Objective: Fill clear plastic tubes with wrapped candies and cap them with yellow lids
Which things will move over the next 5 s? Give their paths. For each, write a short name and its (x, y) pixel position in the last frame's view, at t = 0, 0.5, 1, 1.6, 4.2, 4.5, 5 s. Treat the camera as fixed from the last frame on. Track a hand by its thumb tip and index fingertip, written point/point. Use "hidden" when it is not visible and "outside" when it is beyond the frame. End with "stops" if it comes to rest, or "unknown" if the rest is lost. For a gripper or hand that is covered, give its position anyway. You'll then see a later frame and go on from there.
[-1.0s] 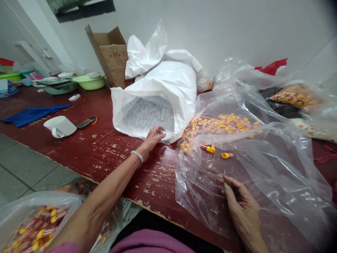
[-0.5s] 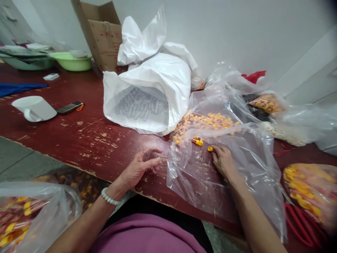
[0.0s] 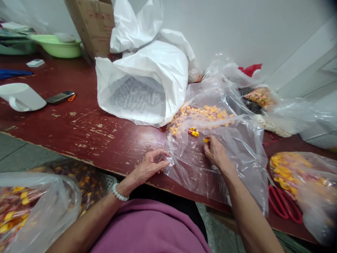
yellow-capped wrapped candy: (206, 141) (174, 155) (168, 155) (167, 156) hidden hidden hidden
yellow-capped wrapped candy: (195, 134) (195, 134) (195, 134) (203, 138) hidden hidden hidden
left hand: (171, 162)/(169, 158) (177, 169)/(176, 166) (174, 163)/(174, 158) (174, 164)/(173, 159) unknown
right hand: (206, 144)/(204, 138) (175, 161)/(176, 152) (192, 142)/(188, 138) (201, 138)/(201, 136) unknown

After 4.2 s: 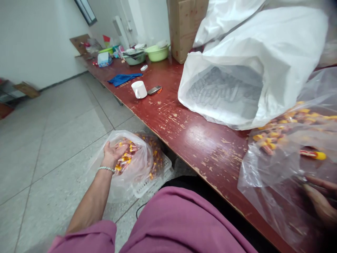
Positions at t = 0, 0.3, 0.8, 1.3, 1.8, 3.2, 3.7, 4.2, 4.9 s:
bunch of clear tubes: hidden hidden hidden hidden (212, 116) (226, 149) (225, 153) (229, 155) (229, 161)

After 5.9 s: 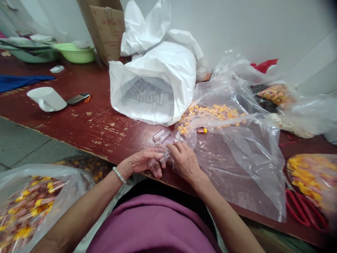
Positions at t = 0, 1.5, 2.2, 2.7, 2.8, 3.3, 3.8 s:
yellow-capped wrapped candy: (202, 130) (202, 130) (200, 140) (179, 155) (179, 155) (168, 147) (169, 148)
bunch of clear tubes: (163, 155) (167, 155) (163, 158) (169, 160) (169, 160) (159, 155) (160, 154)
left hand: (163, 155)/(167, 157) (171, 159)/(174, 152) (172, 155)/(171, 151) (178, 161)/(177, 156) (179, 161)/(177, 156) (170, 151)/(167, 148) (170, 152)/(167, 149)
right hand: (172, 153)/(166, 145) (177, 155)/(170, 143) (199, 141)/(198, 136) (195, 153)/(188, 147) (194, 157)/(184, 152) (200, 138)/(196, 135) (187, 132)/(186, 127)

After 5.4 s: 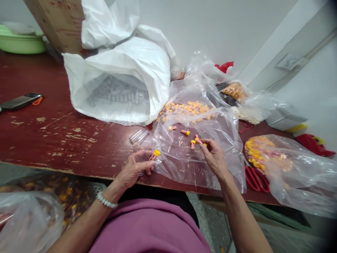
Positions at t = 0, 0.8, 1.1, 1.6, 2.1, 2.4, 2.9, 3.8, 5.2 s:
yellow-capped wrapped candy: (155, 155) (158, 165) (165, 170) (166, 165) (159, 166) (165, 162) (161, 161) (153, 158) hidden
yellow-capped wrapped candy: (201, 142) (164, 161) (163, 160) (161, 159) hidden hidden hidden hidden hidden
yellow-capped wrapped candy: (193, 145) (193, 145) (193, 145) (191, 143) (162, 154) (160, 162) (155, 161) (146, 161) hidden
bunch of clear tubes: (146, 163) (154, 167) (155, 167) (156, 167) (159, 165) (159, 168) (157, 167) (152, 167) hidden
left hand: (156, 162)/(155, 156) (164, 172)/(163, 169) (171, 177)/(168, 177) (167, 170)/(169, 166) (170, 172)/(167, 172) (171, 172)/(168, 171) (167, 172)/(164, 171) (162, 169)/(162, 164) unknown
right hand: (200, 143)/(199, 141) (170, 159)/(166, 151) (163, 145)/(161, 137) (190, 143)/(190, 141) (162, 158)/(164, 155) (165, 162)/(164, 156) (149, 186)/(153, 155) (149, 182)/(157, 149) (151, 166)/(148, 157)

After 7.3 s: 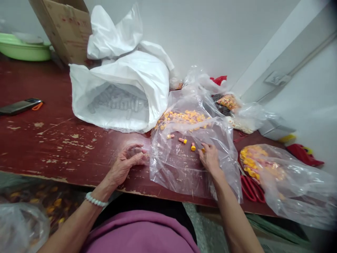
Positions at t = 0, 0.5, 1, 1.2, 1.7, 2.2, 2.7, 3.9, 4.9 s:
yellow-capped wrapped candy: (193, 147) (193, 147) (193, 147) (193, 147) (193, 147) (161, 166) (165, 180) hidden hidden
yellow-capped wrapped candy: (203, 150) (196, 149) (160, 167) (159, 165) (155, 161) (156, 170) hidden hidden hidden
pair of clear tubes: (138, 151) (143, 159) (152, 169) (151, 168) (150, 165) (154, 171) hidden hidden hidden
left hand: (144, 153)/(142, 146) (152, 162)/(152, 156) (159, 174)/(162, 169) (169, 182)/(169, 181) (159, 167)/(158, 163) (165, 173)/(166, 170) (171, 185)/(171, 185) (54, 149)/(48, 141) (133, 147)/(133, 139)
right hand: (201, 149)/(200, 145) (195, 150)/(192, 147) (165, 154)/(161, 148) (159, 146)/(159, 137) (191, 146)/(191, 144) (165, 167)/(159, 161) (159, 146)/(156, 138) (174, 150)/(174, 147) (183, 141)/(182, 140)

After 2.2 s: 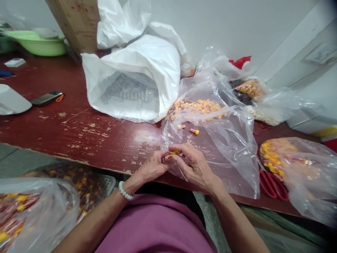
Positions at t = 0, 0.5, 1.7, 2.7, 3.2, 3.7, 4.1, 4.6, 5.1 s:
yellow-capped wrapped candy: (172, 155) (175, 169) hidden hidden hidden hidden hidden hidden hidden
yellow-capped wrapped candy: (194, 131) (194, 131) (194, 131) (194, 131) (175, 149) (173, 161) (159, 142) (134, 99) (140, 113)
yellow-capped wrapped candy: (181, 126) (181, 126) (181, 126) (181, 126) (181, 126) (181, 126) (181, 126) (185, 126) (190, 125)
clear plastic tube: hidden hidden hidden (140, 132) (160, 152) (168, 161) (157, 146) hidden hidden
left hand: (176, 162)/(177, 160) (182, 174)/(182, 174) (75, 136)/(69, 129) (144, 136)/(144, 128) (165, 153)/(165, 153) (172, 150)/(167, 163) (157, 138)/(163, 147) (140, 102)/(137, 103) (151, 116)/(151, 113)
right hand: (176, 156)/(170, 150) (171, 135)/(167, 127) (185, 140)/(185, 138) (195, 132)/(193, 131) (177, 152)/(171, 147) (180, 138)/(177, 130) (189, 128)/(184, 125) (178, 129)/(173, 126) (192, 124)/(192, 122)

